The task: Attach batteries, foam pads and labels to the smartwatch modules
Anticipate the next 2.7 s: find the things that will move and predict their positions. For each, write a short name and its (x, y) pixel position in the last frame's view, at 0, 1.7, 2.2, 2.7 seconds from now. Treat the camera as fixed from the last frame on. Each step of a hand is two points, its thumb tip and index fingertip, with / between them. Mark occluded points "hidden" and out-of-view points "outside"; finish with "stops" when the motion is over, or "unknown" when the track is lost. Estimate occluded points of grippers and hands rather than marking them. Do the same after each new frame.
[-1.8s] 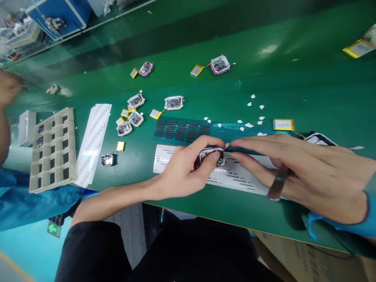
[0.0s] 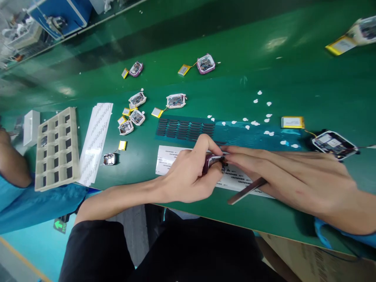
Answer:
purple smartwatch module with battery: (214, 162) (219, 157) stops
left hand: (271, 165)/(269, 157) (281, 167)/(288, 165) stops

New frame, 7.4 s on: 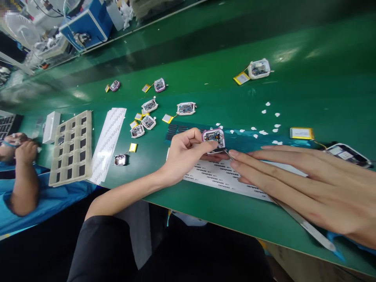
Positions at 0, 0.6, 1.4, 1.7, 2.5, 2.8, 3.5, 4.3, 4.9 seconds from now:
metal tweezers: hidden (286, 211) (276, 177) (273, 181) (278, 156) (271, 169) (274, 172) (271, 166) (261, 169)
purple smartwatch module with battery: (213, 140) (220, 143) (199, 98) (171, 81) stops
purple smartwatch module with battery: (160, 85) (160, 85) (160, 85) (172, 97) (239, 165) (239, 162) (231, 161) stops
left hand: (274, 140)/(255, 147) (291, 144)/(258, 150) (260, 101)/(254, 88) (212, 78)/(217, 75) (305, 158)/(297, 146) (293, 162)/(301, 151) (289, 164)/(297, 161) (296, 170)/(296, 168) (294, 168)/(292, 160)

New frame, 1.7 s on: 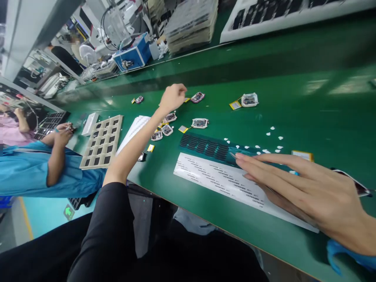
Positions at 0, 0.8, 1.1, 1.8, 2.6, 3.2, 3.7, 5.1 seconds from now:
metal tweezers: (273, 180) (281, 163) (274, 173) (276, 176) (275, 171) (266, 174) (254, 191) (296, 140)
purple smartwatch module with battery: (207, 107) (247, 152) (247, 153) (242, 155) (240, 158) (241, 156) (242, 160) (254, 163)
left hand: (234, 96)/(239, 94) (302, 166)/(297, 156) (293, 170)/(302, 162) (290, 171)/(298, 170) (296, 178)/(297, 178) (294, 175)/(294, 169) (292, 177)/(283, 171) (300, 187)/(307, 184)
right hand: (305, 169)/(294, 158) (309, 163)/(311, 155) (308, 167)/(308, 165) (301, 171)/(302, 172) (307, 170)/(303, 170) (316, 164)/(299, 155) (307, 189)/(289, 172) (324, 156)/(358, 187)

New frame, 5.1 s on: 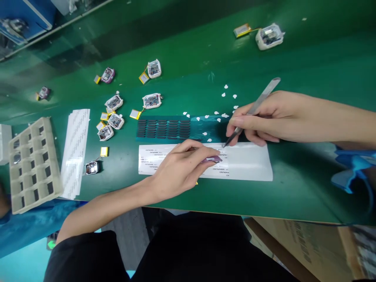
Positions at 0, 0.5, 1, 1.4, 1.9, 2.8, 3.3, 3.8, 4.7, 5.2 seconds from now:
metal tweezers: (253, 110) (262, 114) (275, 119) (275, 116) (266, 118) (257, 121) (260, 121) (261, 120) (250, 129) (245, 134)
purple smartwatch module with battery: (213, 160) (216, 161) (215, 164) (218, 167) (217, 169) (218, 170) (219, 168) (219, 169) (201, 140) (187, 140)
left hand: (268, 162)/(272, 155) (268, 161)/(273, 154) (269, 171)/(276, 151) (270, 176)/(282, 152) (267, 176)/(282, 155) (269, 178)/(281, 155) (268, 175)/(278, 151) (269, 177)/(280, 151) (241, 135)/(254, 129) (238, 137)/(242, 134)

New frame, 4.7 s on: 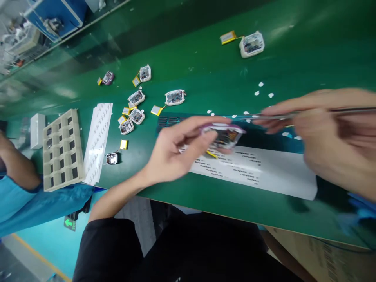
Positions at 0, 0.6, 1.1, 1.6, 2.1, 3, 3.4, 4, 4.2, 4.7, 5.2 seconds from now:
metal tweezers: (278, 129) (270, 133) (281, 169) (308, 160) (267, 188) (274, 211) (286, 209) (294, 183) (291, 180) (288, 193) (287, 184)
purple smartwatch module with battery: (223, 136) (206, 135) (218, 159) (203, 157) hidden (206, 139) (211, 140) (203, 128) (141, 78) (123, 82) (123, 82)
white smartwatch module with battery: (145, 74) (145, 74) (145, 74) (145, 74) (145, 74) (145, 74) (145, 74) (145, 74) (145, 74) (87, 102) hidden
left hand: (269, 135)/(283, 129) (262, 136)/(266, 133) (273, 150)/(275, 152) (270, 130)/(273, 135) (250, 113)/(241, 117) (277, 137)/(248, 147) (290, 141)/(251, 147) (280, 128)/(259, 130) (239, 82)/(234, 82) (176, 85)/(175, 80) (192, 95)/(193, 93)

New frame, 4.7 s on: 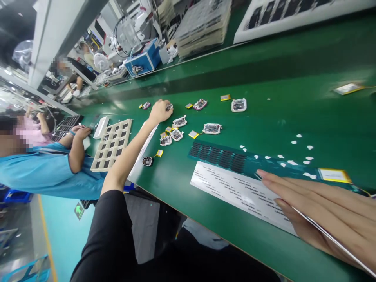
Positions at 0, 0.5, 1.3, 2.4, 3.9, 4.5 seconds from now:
metal tweezers: (311, 222) (311, 215) (304, 219) (358, 88) (270, 195) (283, 191)
white smartwatch module with battery: (168, 107) hidden hidden (192, 121) stops
purple smartwatch module with battery: (375, 99) (375, 99) (375, 99) (375, 99) (246, 159) (243, 159)
left hand: (223, 107)/(223, 104) (235, 117)/(235, 116) (239, 111)/(238, 103) (274, 158)/(286, 158) (291, 172)/(304, 160) (293, 175)/(304, 170)
right hand: (330, 198)/(324, 181) (334, 200)/(321, 180) (331, 187)/(334, 177) outside (309, 185)/(301, 158) (312, 176)/(307, 175)

